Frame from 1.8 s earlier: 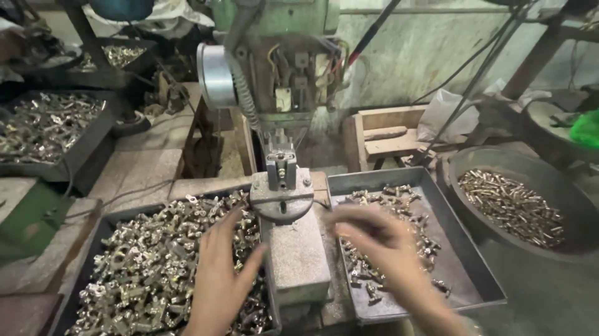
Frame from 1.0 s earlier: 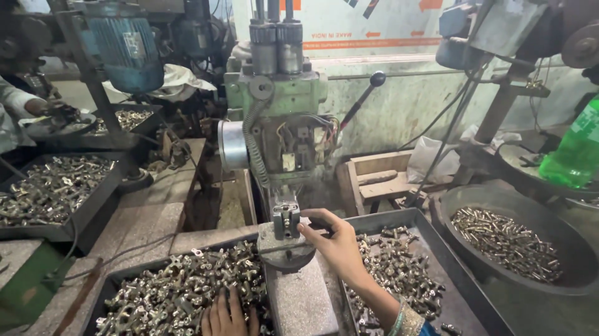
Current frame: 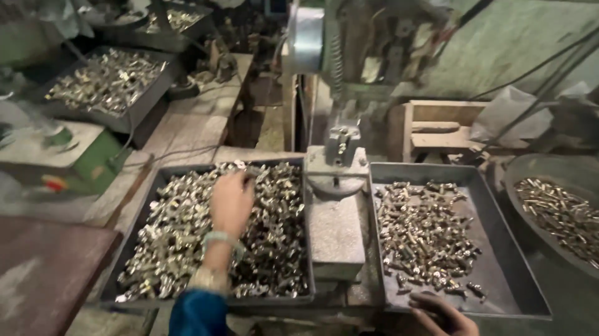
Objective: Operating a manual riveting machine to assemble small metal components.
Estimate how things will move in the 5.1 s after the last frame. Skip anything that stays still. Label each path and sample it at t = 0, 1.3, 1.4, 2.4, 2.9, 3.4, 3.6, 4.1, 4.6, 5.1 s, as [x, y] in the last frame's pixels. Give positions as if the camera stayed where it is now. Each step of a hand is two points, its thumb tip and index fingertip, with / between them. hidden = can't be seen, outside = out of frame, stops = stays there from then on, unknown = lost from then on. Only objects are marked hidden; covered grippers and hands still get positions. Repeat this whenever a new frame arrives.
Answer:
press lever with black ball knob: [468, 16] [457, 65] [442, 90] outside outside [475, 17] [464, 32] [438, 65] outside outside
small flanged metal component: [343, 144] [343, 144] [343, 144] [343, 144] [382, 124] hidden hidden hidden hidden hidden
small flanged metal component: hidden [280, 191] [273, 189] [340, 134] [347, 131] [347, 123] [347, 123] [347, 123] [359, 133] hidden
small flanged metal component: hidden hidden hidden hidden hidden hidden hidden hidden [323, 160] [347, 125]
left hand: [255, 181]/[249, 177] [283, 194]/[277, 186] [278, 199]/[272, 190] [342, 149]/[338, 135] [344, 147]/[340, 133] [281, 161]/[278, 145] [254, 183]/[252, 174] [297, 204]/[291, 195] [320, 171]/[317, 157] [347, 149]/[335, 133]
right hand: [417, 309]/[417, 293] [465, 54]/[463, 55] [442, 118]/[452, 123] [385, 137]/[386, 127] [386, 140]/[390, 130] outside [499, 42]/[504, 45] [422, 97]/[449, 78] [359, 142]/[366, 128] outside

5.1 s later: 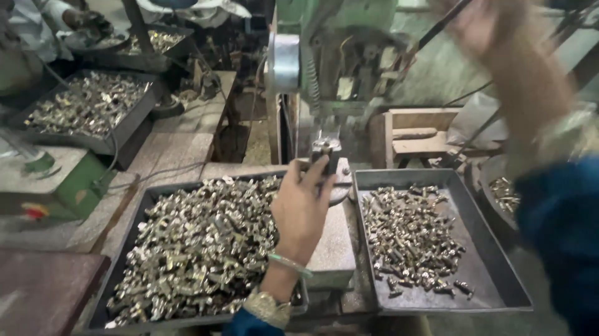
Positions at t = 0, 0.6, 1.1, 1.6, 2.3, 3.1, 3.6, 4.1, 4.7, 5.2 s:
press lever with black ball knob: [443, 23] [421, 79] [406, 116] [448, 24] [448, 24] [448, 24] [448, 24] [423, 82] [403, 123] [451, 21]
small flanged metal component: hidden hidden [266, 216] [306, 191] [343, 145] [336, 142] [327, 148] [327, 154] [327, 154] [374, 146]
left hand: [327, 171]/[315, 158] [271, 228]/[278, 216] [271, 226]/[268, 210] [311, 201]/[303, 185] [339, 159]/[331, 154] [330, 156]/[325, 146] [337, 160]/[328, 152] [251, 218]/[243, 209] [278, 231]/[282, 222] [332, 169]/[321, 160]
right hand: [426, 7]/outside [443, 79]/[452, 82] [395, 134]/[403, 132] [333, 167]/[332, 154] [404, 104]/[405, 97] [346, 157]/[353, 145] [426, 117]/[432, 104] [451, 129]/[467, 112] [384, 143]/[390, 140] [375, 149]/[381, 139]

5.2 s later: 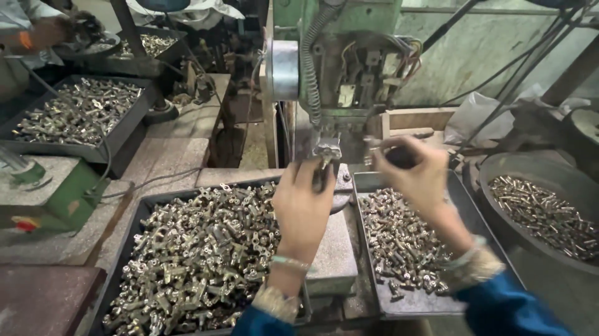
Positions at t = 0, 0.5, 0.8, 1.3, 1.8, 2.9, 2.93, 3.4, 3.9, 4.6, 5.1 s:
press lever with black ball knob: [447, 24] [433, 29] [410, 109] [416, 111] [451, 15] [399, 112] [403, 110] [447, 20] [417, 35] [391, 109] [448, 23]
small flanged metal component: [327, 156] [324, 151] [324, 151] [324, 151] [371, 145] hidden hidden hidden hidden hidden hidden
small flanged metal component: hidden hidden hidden hidden [327, 151] [324, 150] [324, 150] [359, 151] hidden hidden hidden
left hand: [330, 173]/[319, 164] [278, 188]/[269, 182] [266, 222]/[262, 216] [273, 218]/[270, 206] [333, 165]/[327, 154] [273, 231]/[274, 223] [272, 228]/[274, 219] [319, 184]/[328, 169] [274, 203]/[277, 187] [272, 224]/[275, 217] [305, 198]/[313, 177]
right hand: [373, 153]/[379, 142] [477, 44]/[477, 38] [422, 154]/[420, 140] [371, 161]/[367, 132] [371, 155]/[374, 138] [382, 136]/[389, 134] [382, 138]/[386, 137] [363, 153]/[368, 143] [448, 42]/[448, 29] [379, 129]/[401, 111] [330, 166]/[334, 160]

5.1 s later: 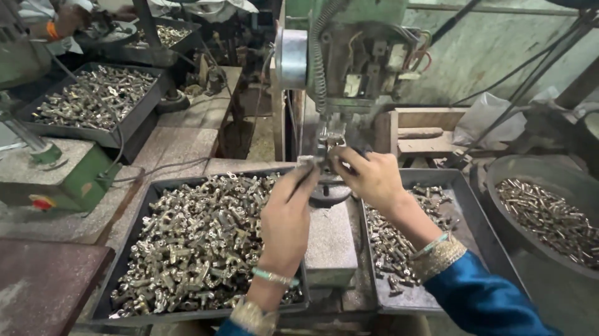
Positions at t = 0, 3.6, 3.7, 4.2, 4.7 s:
press lever with black ball knob: [453, 21] [453, 21] [453, 21] [433, 21] [400, 112]
small flanged metal component: [308, 161] [324, 152] stops
left hand: [307, 191]/[315, 170] [324, 199]/[283, 144] [302, 202]/[278, 174] [279, 233]/[272, 223] [278, 234]/[273, 220]
right hand: [333, 160]/[337, 154] outside [573, 9]/[556, 0] outside [396, 140]/[407, 144]

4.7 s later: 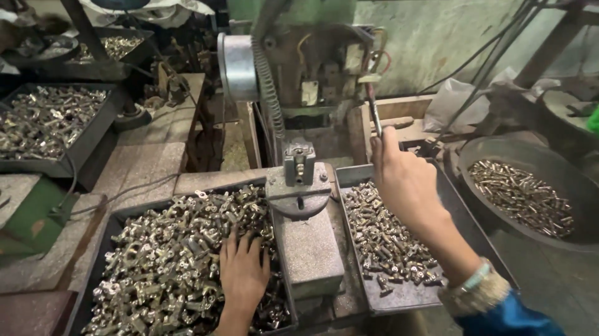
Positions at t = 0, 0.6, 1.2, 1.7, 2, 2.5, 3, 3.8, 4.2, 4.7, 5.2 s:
press lever with black ball knob: [375, 114] [408, 19] [408, 19] [405, 11] [397, 107] [370, 107] [412, 21] [412, 21] [400, 12] [427, 58] [384, 119]
small flanged metal component: [299, 161] [299, 161] [333, 158] hidden hidden hidden hidden hidden hidden hidden hidden
small flanged metal component: hidden hidden [277, 203] [301, 159] [299, 169] [299, 169] [299, 169] hidden hidden hidden hidden
small flanged metal component: hidden hidden hidden hidden hidden hidden hidden [294, 209] [297, 167] stops
left hand: [264, 251]/[257, 236] [253, 222]/[257, 206] [270, 210]/[270, 189] [301, 194]/[301, 176] [270, 227]/[263, 214] [236, 241]/[238, 235] [239, 255]/[244, 246] [302, 215]/[297, 193] [307, 170]/[297, 157] [277, 201]/[262, 188] [253, 251]/[256, 242]
right hand: [374, 142]/[386, 145] [362, 193]/[356, 187] [332, 166]/[336, 152] outside [415, 108]/[406, 96] [365, 131]/[379, 120] [304, 181]/[305, 165] [433, 63]/[433, 45] outside [423, 77]/[439, 72] [373, 138]/[380, 137]

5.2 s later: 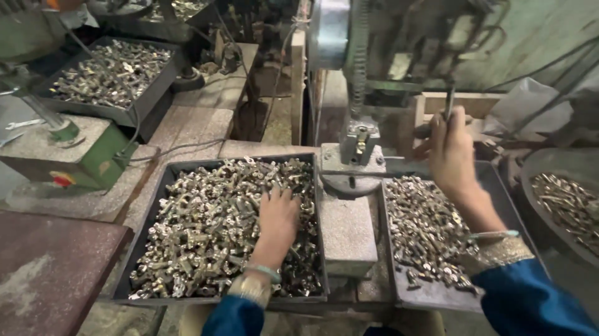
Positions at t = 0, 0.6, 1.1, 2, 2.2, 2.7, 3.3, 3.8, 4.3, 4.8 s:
press lever with black ball knob: [449, 103] outside [492, 51] outside outside [468, 85] [496, 40] outside outside [472, 99]
small flanged metal component: [361, 140] [419, 127] hidden hidden hidden hidden hidden hidden hidden hidden
small flanged metal component: hidden hidden hidden [339, 153] [360, 126] [359, 128] [359, 128] [400, 127] hidden hidden
small flanged metal component: hidden hidden hidden hidden hidden hidden [262, 209] [353, 150] [368, 131] [368, 131]
left hand: [287, 213]/[291, 206] [363, 150]/[359, 137] [271, 160]/[267, 148] [338, 164]/[332, 146] [368, 136]/[359, 128] [263, 175]/[260, 163] [281, 211]/[276, 203] [349, 158]/[347, 149] [343, 161]/[349, 142] [291, 168]/[291, 150]
right hand: [434, 121]/[440, 121] [414, 139]/[421, 122] [495, 63]/[509, 69] [373, 145]/[376, 130] [442, 118]/[447, 100] [462, 136]/[473, 128] [401, 143]/[405, 130] [404, 138]/[410, 125] outside [472, 131]/[485, 123]

